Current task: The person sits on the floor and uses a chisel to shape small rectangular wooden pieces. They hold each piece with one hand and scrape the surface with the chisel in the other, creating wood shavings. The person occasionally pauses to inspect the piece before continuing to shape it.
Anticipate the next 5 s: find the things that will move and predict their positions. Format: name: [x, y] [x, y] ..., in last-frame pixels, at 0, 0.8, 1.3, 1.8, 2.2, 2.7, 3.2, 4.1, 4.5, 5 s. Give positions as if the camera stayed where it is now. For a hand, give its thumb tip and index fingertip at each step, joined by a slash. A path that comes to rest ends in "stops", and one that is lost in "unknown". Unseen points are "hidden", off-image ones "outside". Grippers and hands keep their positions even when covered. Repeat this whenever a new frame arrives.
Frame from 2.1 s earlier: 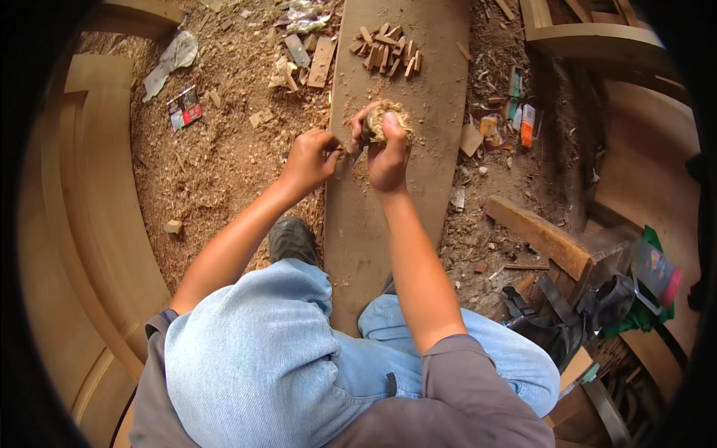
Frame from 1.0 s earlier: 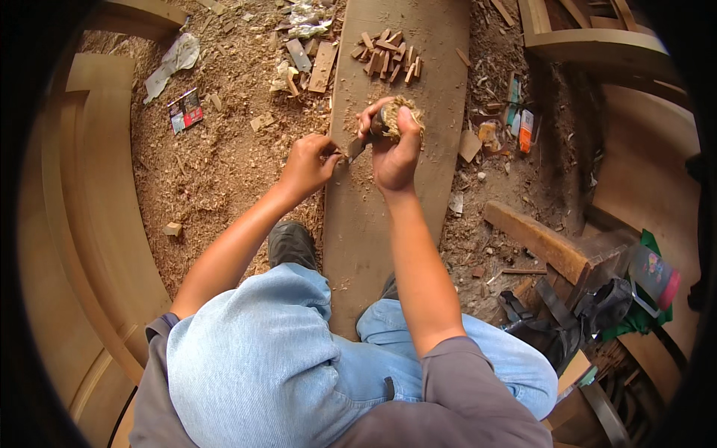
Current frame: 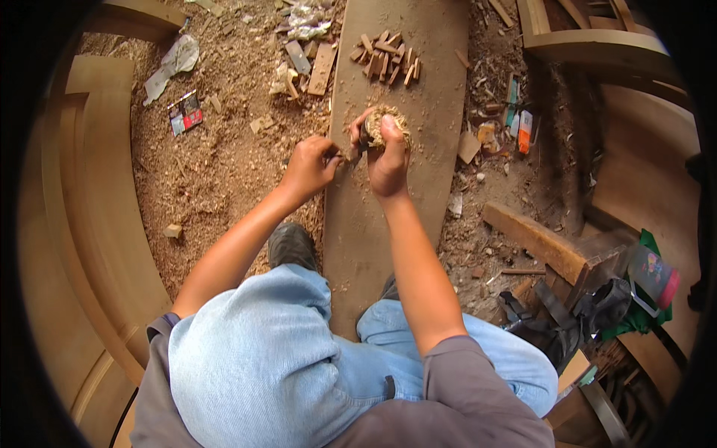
chisel with frayed wooden handle: [369, 133] [395, 140] [403, 145] [405, 150] [397, 165] [381, 196] [402, 144] [405, 139] [406, 143] [406, 155]
small wooden piece: [339, 156] [333, 142] hidden hidden hidden hidden hidden hidden hidden hidden
small wooden piece: hidden hidden hidden hidden [357, 50] [332, 88] [338, 129] [336, 155] [339, 159] [338, 168]
left hand: [336, 158]/[336, 152] [331, 144]/[332, 141] [370, 49]/[365, 34] [365, 68]/[362, 46] [352, 62]/[354, 43] [323, 93]/[323, 78] [329, 129]/[331, 125] [331, 156]/[326, 153] [331, 162]/[331, 155] [336, 168]/[337, 156]
right hand: [390, 117]/[361, 122] [439, 123]/[411, 120] [454, 130]/[445, 130] [449, 130]/[442, 128] [416, 146]/[420, 153] [382, 211]/[388, 208] [382, 153]/[386, 148] [399, 127]/[405, 128] [411, 134]/[409, 122] [434, 141]/[407, 140]

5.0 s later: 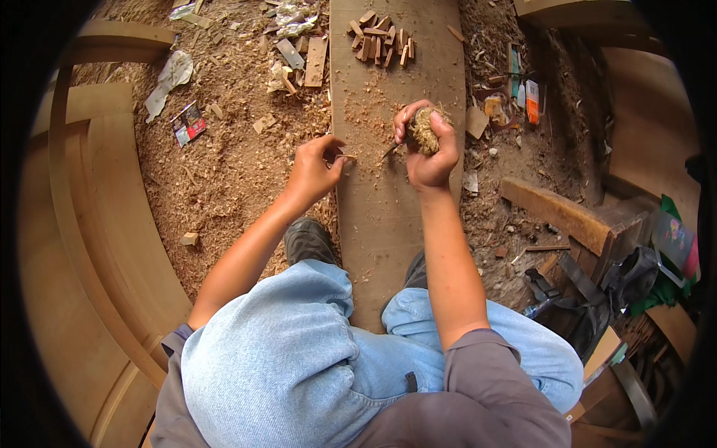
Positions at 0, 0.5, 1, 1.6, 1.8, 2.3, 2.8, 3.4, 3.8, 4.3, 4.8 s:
chisel with frayed wooden handle: [409, 133] [381, 136] [380, 133] [381, 132] [379, 132] [369, 134] [366, 134] [401, 131] stops
right hand: [436, 116]/[409, 119] [404, 122]/[374, 131] [403, 121]/[370, 133] [412, 118]/[377, 128] [401, 118]/[372, 130] [391, 121]/[364, 137] [382, 123]/[357, 133] [427, 109]/[401, 114] [423, 108]/[397, 115] [418, 108]/[392, 115] unknown

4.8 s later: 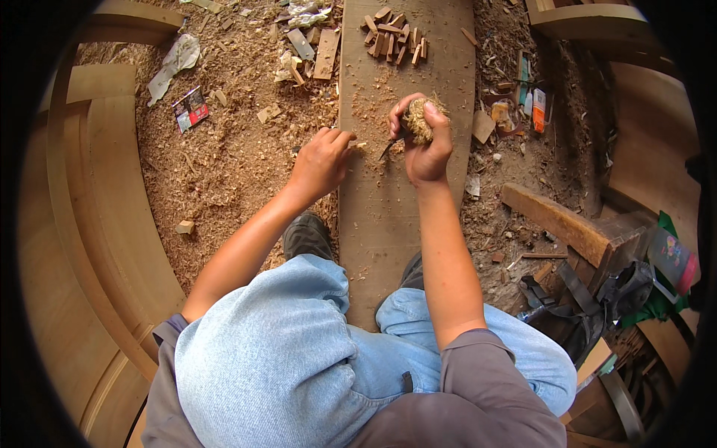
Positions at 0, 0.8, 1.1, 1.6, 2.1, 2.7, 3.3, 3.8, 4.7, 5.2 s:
chisel with frayed wooden handle: [406, 129] [406, 130] [405, 130] [395, 129] [382, 128] [377, 134] [378, 137] [369, 141] [372, 143] [388, 138]
small wooden piece: [356, 146] [351, 149] [354, 149] [352, 152] [348, 151] [352, 151] [350, 157] stops

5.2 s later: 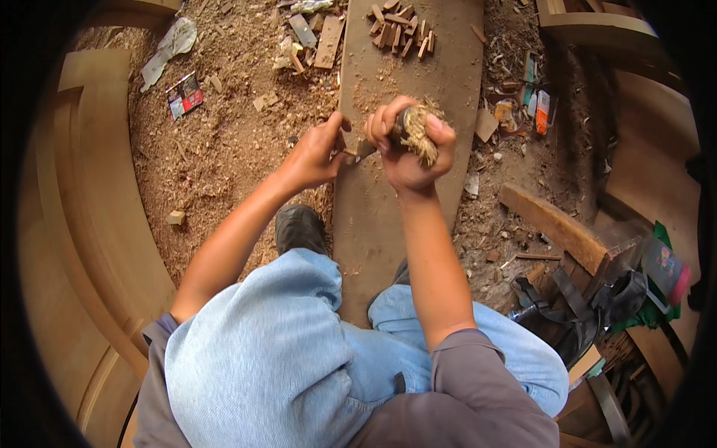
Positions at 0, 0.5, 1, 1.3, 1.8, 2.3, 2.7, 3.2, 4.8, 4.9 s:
chisel with frayed wooden handle: [392, 133] [381, 133] [383, 133] [379, 133] [376, 138] [405, 138] [398, 137] [394, 142] [369, 133] [368, 133]
left hand: [342, 152]/[346, 129] [343, 152]/[347, 129] [345, 157]/[355, 141] [346, 157]/[353, 141] [342, 159]/[353, 139] [340, 161]/[342, 148] [338, 169]/[335, 159] [343, 163]/[346, 153] [350, 157]/[353, 121] [349, 156]/[353, 121]
right hand: [426, 118]/[386, 127] [412, 116]/[375, 128] [421, 114]/[384, 127] [412, 119]/[377, 131] [410, 119]/[375, 129] [440, 118]/[406, 125] [429, 116]/[394, 127] [421, 121]/[387, 132] [409, 115]/[371, 128] [402, 114]/[365, 128]

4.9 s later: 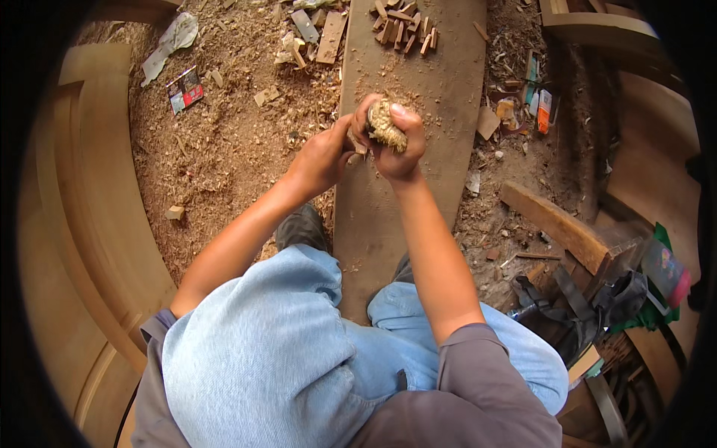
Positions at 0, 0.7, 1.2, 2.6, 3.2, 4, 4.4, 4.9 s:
chisel with frayed wooden handle: [370, 128] [380, 130] [381, 130] [387, 132] [375, 122] [384, 129] [400, 125] [412, 119]
small wooden piece: [355, 153] [358, 152] [355, 151] [355, 149] [355, 151] [351, 152] [350, 137] [396, 14]
left hand: [350, 151]/[354, 117] [350, 153]/[354, 119] [349, 151]/[353, 117] [348, 148]/[353, 114] [348, 149]/[352, 116] [348, 150]/[353, 117] [343, 137]/[340, 113] [371, 45]/[354, 26]
right hand: [404, 109]/[367, 123] [413, 112]/[374, 125] [421, 107]/[377, 121] [427, 115]/[381, 124] [413, 95]/[371, 113] [424, 109]/[377, 120] [444, 104]/[403, 108] [459, 97]/[428, 95]

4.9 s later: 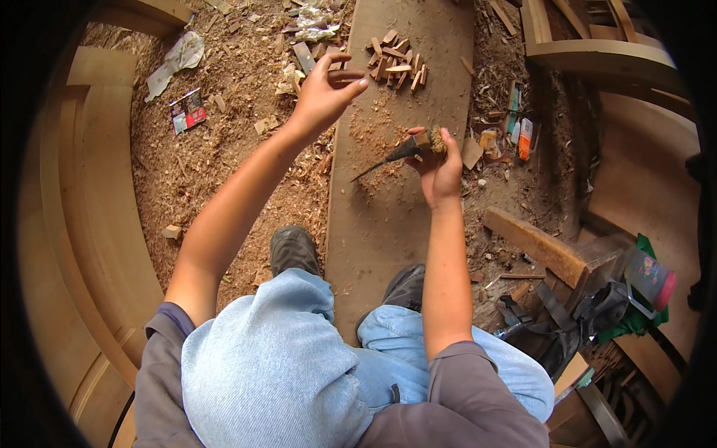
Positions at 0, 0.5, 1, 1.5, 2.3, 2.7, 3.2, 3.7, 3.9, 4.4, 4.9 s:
chisel with frayed wooden handle: [401, 152] [406, 178] [439, 113] [456, 100] [469, 86] [459, 84] [437, 66] [446, 86] [421, 109] [387, 146] [378, 147]
small wooden piece: [467, 66] [467, 66] [467, 66] [467, 66] [449, 73] [440, 77] [421, 75] [417, 83] [390, 109] [358, 140] [355, 144]
left hand: [367, 82]/[351, 62] [332, 164]/[329, 146] [332, 156]/[330, 139] [341, 167]/[340, 149] [333, 161]/[332, 146] [336, 160]/[336, 144] [337, 160]/[335, 144] [339, 159]/[338, 142] [355, 153]/[354, 138] [353, 154]/[352, 136] [346, 149]/[347, 143]
right hand: [445, 132]/[417, 130] [412, 174]/[425, 168] [443, 132]/[455, 138] [447, 107]/[455, 118] [467, 95]/[470, 81] [444, 93]/[446, 82] [424, 78]/[430, 69] [422, 90]/[427, 79] [391, 114]/[403, 108] [360, 148]/[368, 142] [355, 151]/[357, 148]

